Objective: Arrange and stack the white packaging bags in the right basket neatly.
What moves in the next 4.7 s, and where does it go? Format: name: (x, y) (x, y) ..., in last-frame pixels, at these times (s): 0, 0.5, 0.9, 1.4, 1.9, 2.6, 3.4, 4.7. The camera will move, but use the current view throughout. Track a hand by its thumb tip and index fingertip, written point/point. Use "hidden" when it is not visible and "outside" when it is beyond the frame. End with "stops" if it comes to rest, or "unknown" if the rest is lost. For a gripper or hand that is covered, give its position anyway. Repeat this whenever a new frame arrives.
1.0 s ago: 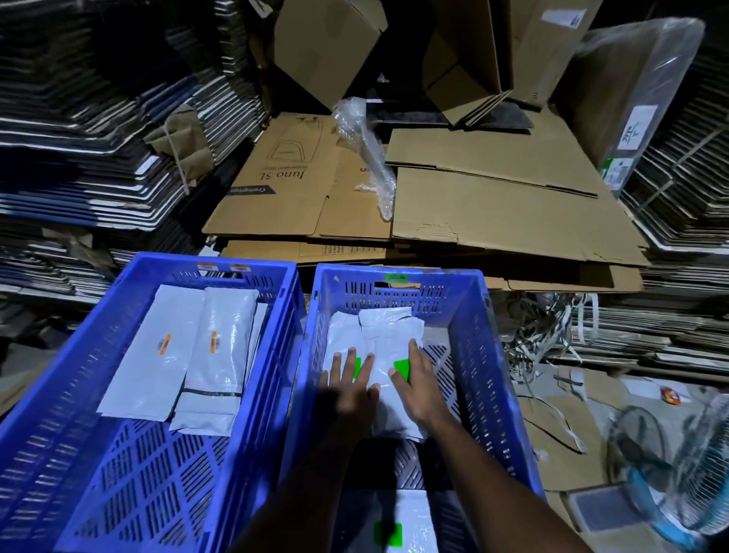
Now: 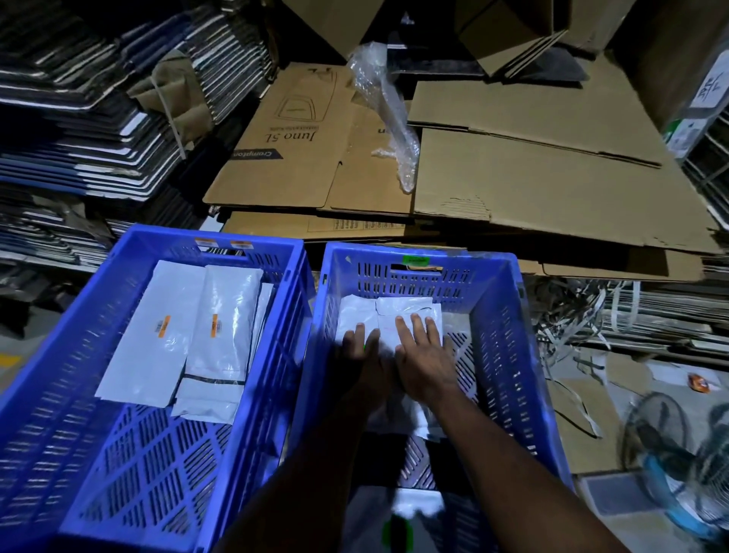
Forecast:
white packaging bag with green sticker: (396, 526) (396, 526) (396, 526) (396, 526) (406, 530) (416, 420) (423, 372) (423, 372)
left hand: (382, 342)/(382, 343) (383, 327)/(376, 310) (382, 346)/(377, 329) (384, 342)/(376, 304) (346, 371)/(339, 324) (334, 352)/(321, 308) (318, 335)/(312, 292) (260, 422)/(262, 366)
right hand: (401, 346)/(403, 316) (398, 347)/(396, 315) (395, 346)/(399, 315) (413, 349)/(423, 314) (409, 493)/(417, 483) (418, 427)/(430, 411) (339, 347)/(348, 320) (302, 450)/(323, 404)

